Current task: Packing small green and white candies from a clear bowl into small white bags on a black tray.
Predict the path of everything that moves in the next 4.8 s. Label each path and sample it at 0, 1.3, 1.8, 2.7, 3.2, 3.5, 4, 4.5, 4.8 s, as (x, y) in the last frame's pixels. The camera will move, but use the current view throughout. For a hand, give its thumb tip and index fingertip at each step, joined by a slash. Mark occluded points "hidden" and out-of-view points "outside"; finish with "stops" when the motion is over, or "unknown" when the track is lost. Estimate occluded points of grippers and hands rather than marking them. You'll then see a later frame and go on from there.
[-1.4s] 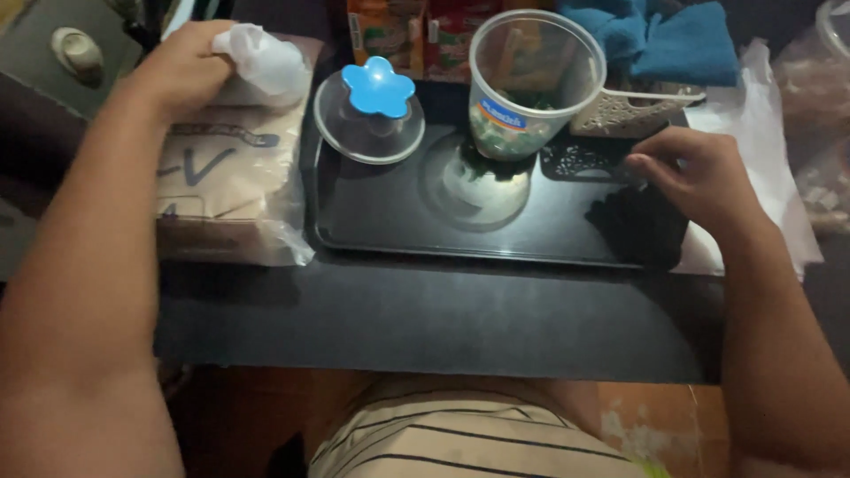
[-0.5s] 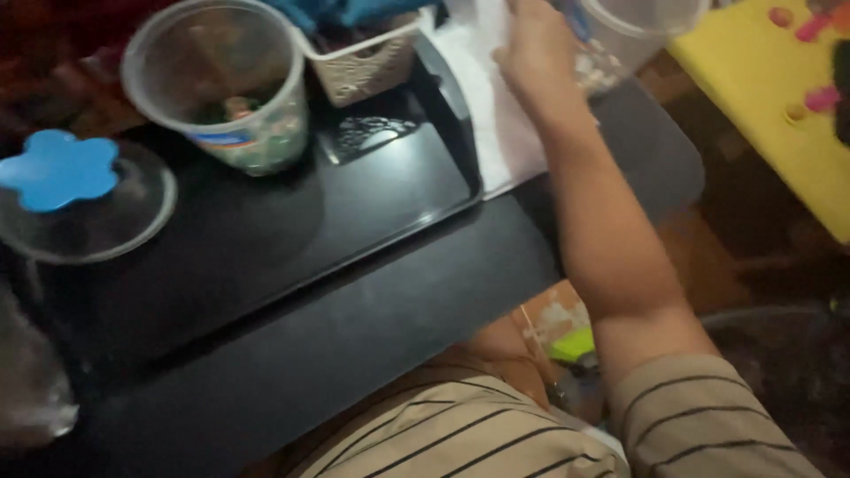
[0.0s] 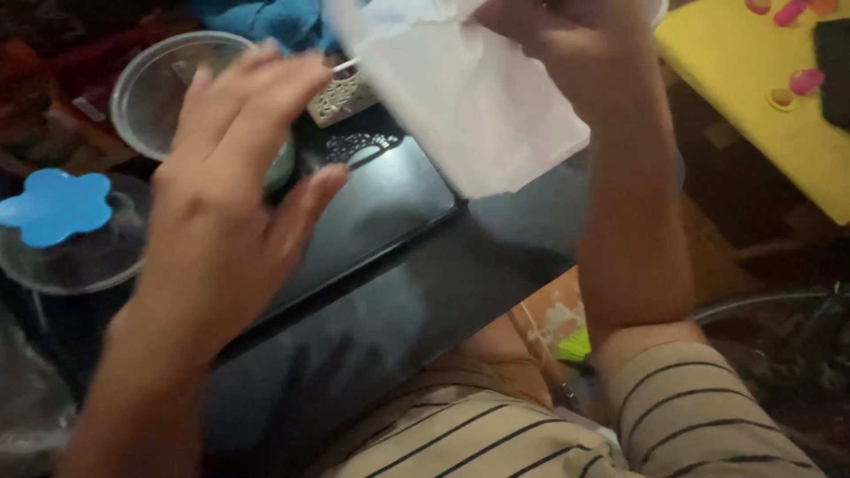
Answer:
small white plastic bag: hidden (332, 205) (280, 197) (306, 215) (296, 229) (299, 221) (288, 233) (278, 240) (262, 263)
clear plastic candy bowl: (186, 100) (186, 100) (186, 100) (186, 100) (186, 100) (186, 100) (186, 100) (203, 122) (206, 157)
left hand: (338, 169)/(324, 85) (261, 167)/(290, 151) (238, 241)/(259, 217) (308, 249)/(283, 261) (287, 271)/(271, 262) (292, 273)/(289, 245) (260, 249)/(243, 261) (236, 189)/(119, 150) (217, 234)/(160, 223)

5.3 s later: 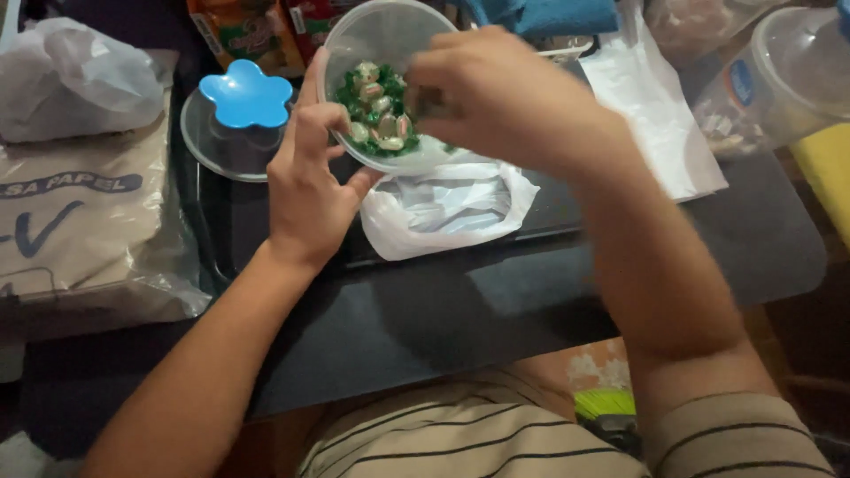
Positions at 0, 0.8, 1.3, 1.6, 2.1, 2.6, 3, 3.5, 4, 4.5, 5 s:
clear plastic candy bowl: (393, 88) (422, 93) (405, 89) (423, 97) (406, 88) (423, 99) (405, 89) (427, 100) (425, 98) (413, 95) (425, 99)
green and white wrapped candy: (433, 106) (468, 199) (468, 199) (468, 199) (468, 199) (468, 199) (468, 199) hidden hidden hidden hidden
left hand: (389, 156)/(347, 126) (397, 158)/(363, 138) (389, 159)/(354, 135) (386, 159)/(366, 149) (384, 159)/(348, 138) (388, 159)/(366, 150) (388, 156)/(351, 137) (381, 170)/(366, 155) (386, 171)/(362, 155) (383, 162)/(360, 144) (385, 171)/(364, 154)
right hand: (435, 122)/(429, 109) (404, 130)/(392, 118) (404, 124)/(402, 121) (386, 146)/(388, 152) (442, 150)/(455, 136) (401, 157)/(382, 153) (469, 151)/(457, 136) (419, 138)/(412, 107) (428, 130)/(422, 122) (430, 107)/(414, 110) (416, 125)/(407, 110)

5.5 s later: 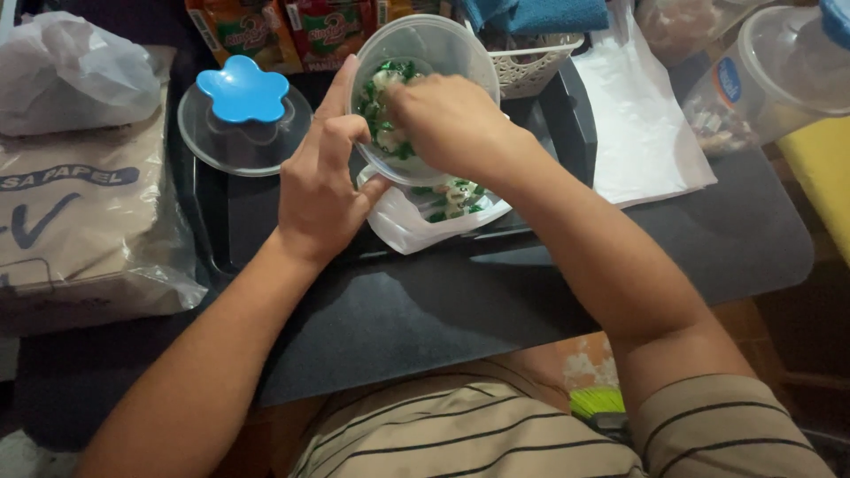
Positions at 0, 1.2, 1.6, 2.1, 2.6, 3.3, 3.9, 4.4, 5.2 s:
clear plastic candy bowl: (424, 96) (415, 90) (399, 83) (404, 85) (416, 90) (412, 89) (414, 92) (395, 83) (389, 83)
left hand: (387, 162)/(360, 148) (370, 164)/(353, 144) (378, 152)/(343, 135) (369, 158)/(348, 138) (374, 161)/(357, 144) (371, 160)/(353, 141) (375, 168)/(352, 144) (376, 153)/(339, 134) (359, 153)/(331, 134)
right hand: (420, 126)/(406, 115) (406, 129)/(400, 111) (444, 141)/(434, 123) (428, 130)/(418, 128) (379, 140)/(383, 145) (409, 120)/(391, 103) (412, 116)/(392, 125) (454, 132)/(450, 112) (462, 113)/(436, 113)

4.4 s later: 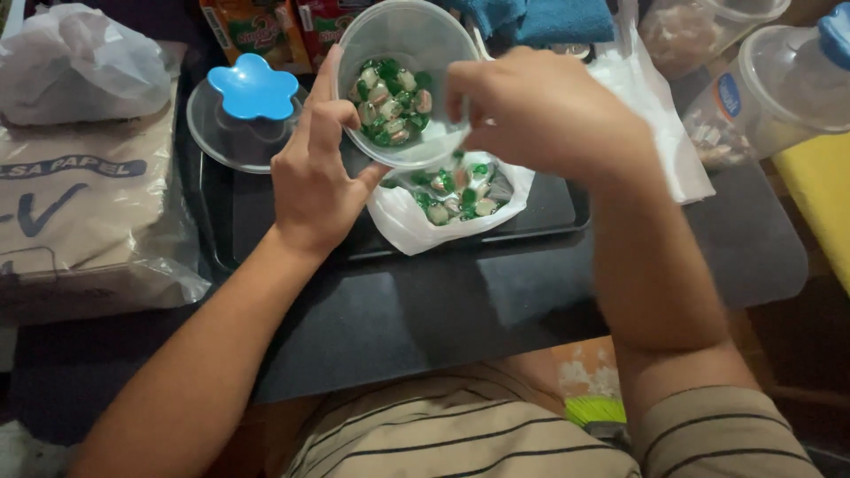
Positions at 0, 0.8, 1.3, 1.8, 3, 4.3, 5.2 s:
small white plastic bag: (449, 202) (449, 202) (449, 202) (449, 202) (449, 202) (449, 202) (518, 165)
clear plastic candy bowl: (405, 85) (399, 85) (427, 107) (397, 84) (421, 94) (393, 47) (393, 47)
left hand: (382, 154)/(348, 133) (366, 153)/(340, 134) (367, 168)/(365, 146) (366, 145)/(342, 129) (382, 153)/(362, 138) (390, 136)/(377, 114) (410, 127)/(355, 150)
right hand: (461, 136)/(458, 116) (470, 117)/(445, 116) (388, 159)/(388, 129) (473, 152)/(449, 144) (417, 118)/(395, 102) (498, 168)/(473, 162) (657, 102)/(689, 90)

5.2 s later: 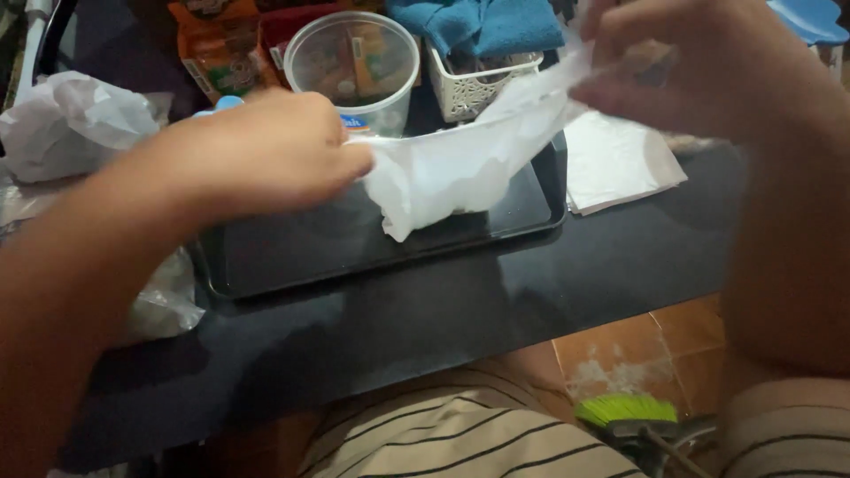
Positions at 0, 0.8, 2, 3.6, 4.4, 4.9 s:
small white plastic bag: (452, 170) (474, 172) (450, 188) hidden hidden (111, 175)
small white plastic bag: (622, 159) (622, 159) (622, 159) (608, 118) (620, 128) (625, 86)
left hand: (358, 146)/(313, 171) (468, 92)/(456, 93) (462, 187)/(418, 138) (272, 198)/(308, 159) (443, 217)/(454, 181) (501, 142)/(509, 77)
right hand: (585, 99)/(612, 85) (487, 97)/(481, 89) (496, 151)/(500, 152) (619, 79)/(633, 43) (603, 66)/(619, 69) (660, 33)/(661, 38)

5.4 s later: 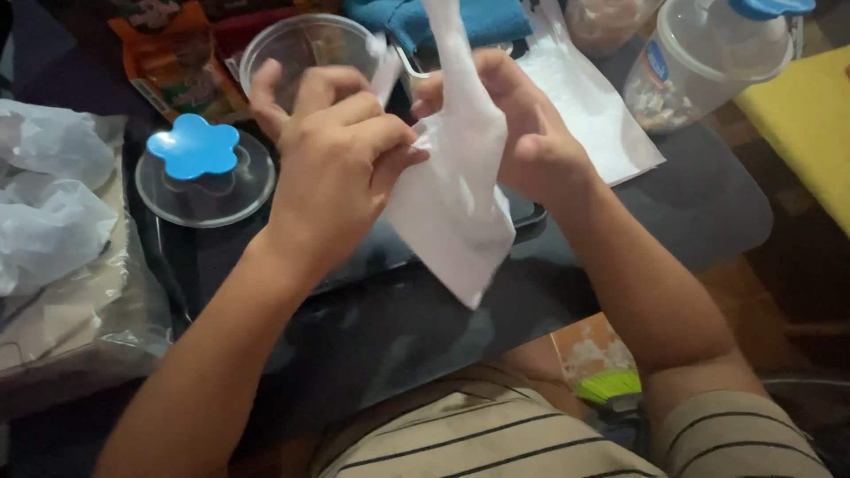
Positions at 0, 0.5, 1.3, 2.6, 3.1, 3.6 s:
small white plastic bag: (454, 186) (465, 207) (451, 178) (389, 203) (393, 210) (386, 206)
left hand: (432, 146)/(407, 151) (377, 168)/(354, 179) (363, 164)/(371, 170) (358, 218)/(360, 197) (377, 251)/(347, 233) (325, 144)/(262, 91)
right hand: (521, 152)/(460, 81) (525, 68)/(496, 60) (552, 103)/(530, 131) (426, 226)/(437, 210) (431, 234)/(449, 205) (418, 205)/(421, 177)

